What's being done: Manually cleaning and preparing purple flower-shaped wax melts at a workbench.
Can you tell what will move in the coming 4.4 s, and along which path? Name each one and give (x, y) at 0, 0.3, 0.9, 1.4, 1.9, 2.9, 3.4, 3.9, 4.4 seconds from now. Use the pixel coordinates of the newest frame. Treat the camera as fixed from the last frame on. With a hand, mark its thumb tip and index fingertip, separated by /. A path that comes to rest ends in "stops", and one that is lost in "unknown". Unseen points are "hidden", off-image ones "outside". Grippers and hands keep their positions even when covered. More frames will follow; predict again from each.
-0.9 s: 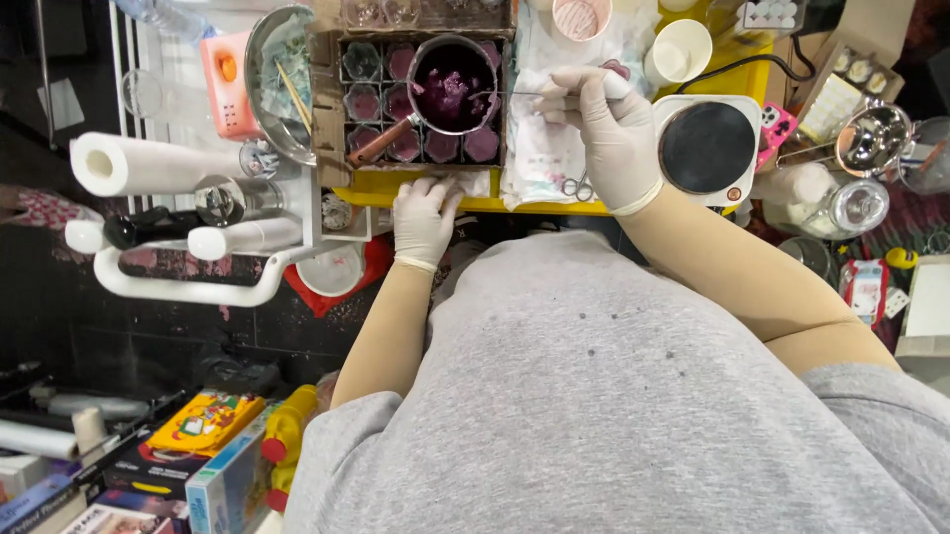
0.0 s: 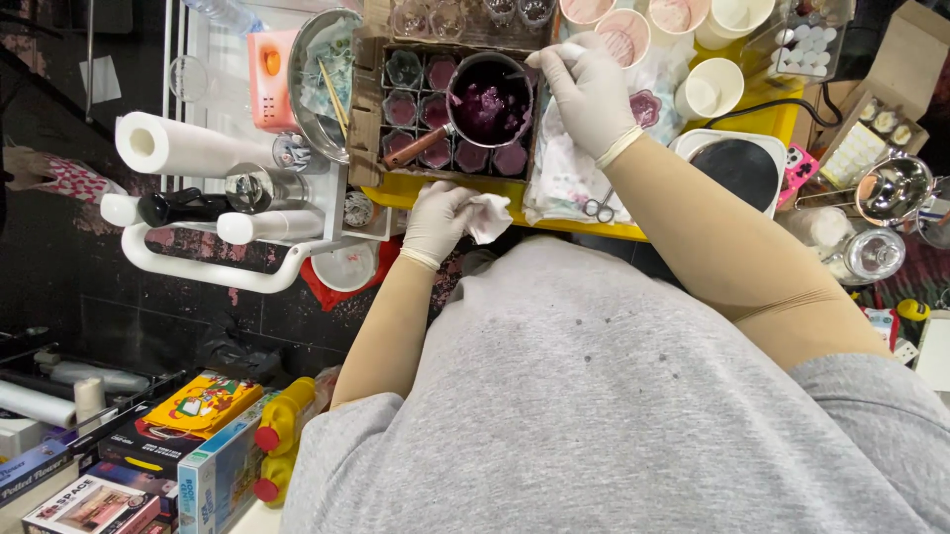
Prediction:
metal stirring spoon: (522, 77) (536, 75) (492, 67) stops
stained white wipe: (488, 217) (484, 207) (635, 243) (803, 277) (791, 221) (625, 196) (582, 232) (640, 180) (592, 171)
purple flower-shaped wax melt: hidden hidden (617, 141) (609, 130) (647, 156) (609, 174) (604, 187) (587, 160) (568, 141)
left hand: (474, 209)/(475, 196) (475, 202)/(467, 201) (621, 220)/(631, 204) (619, 160)/(600, 96) (656, 178)/(650, 130) (610, 209)/(616, 148) (598, 220)/(623, 155) (586, 187)/(603, 122) (579, 190)/(589, 101)
right hand: (541, 62)/(533, 60) (549, 89)/(571, 46) (638, 229)/(636, 199) (832, 264)/(847, 246) (821, 213)/(843, 214) (657, 160)/(617, 139) (634, 166)/(616, 141) (707, 160)/(644, 153) (597, 177)/(599, 123)

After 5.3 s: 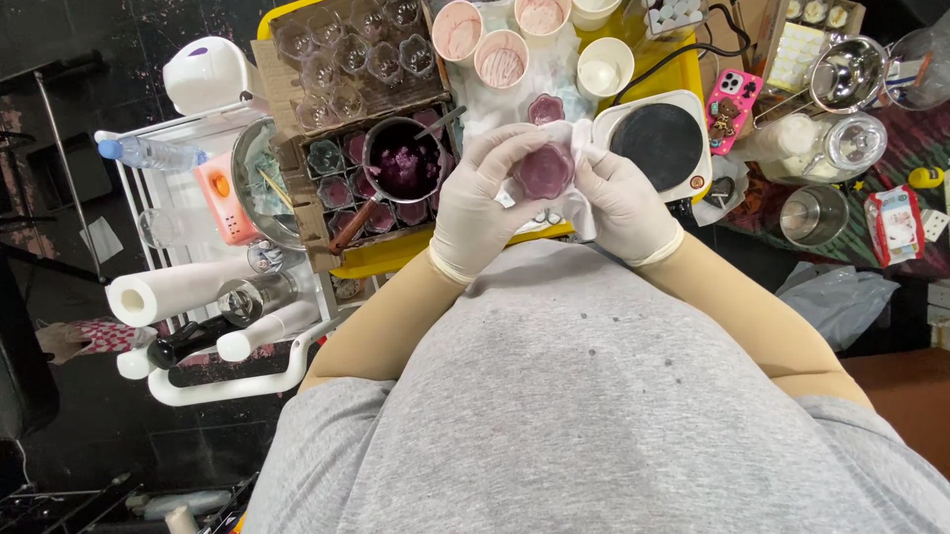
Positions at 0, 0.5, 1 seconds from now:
stained white wipe: (582, 181) (580, 210) (774, 190)
purple flower-shaped wax melt: (543, 171) (550, 169) (641, 126)
left hand: (554, 201)/(541, 137) (561, 202)/(550, 135) (641, 153)/(643, 100)
right hand: (588, 149)/(548, 141) (577, 185)/(562, 180) (806, 172)/(785, 165)

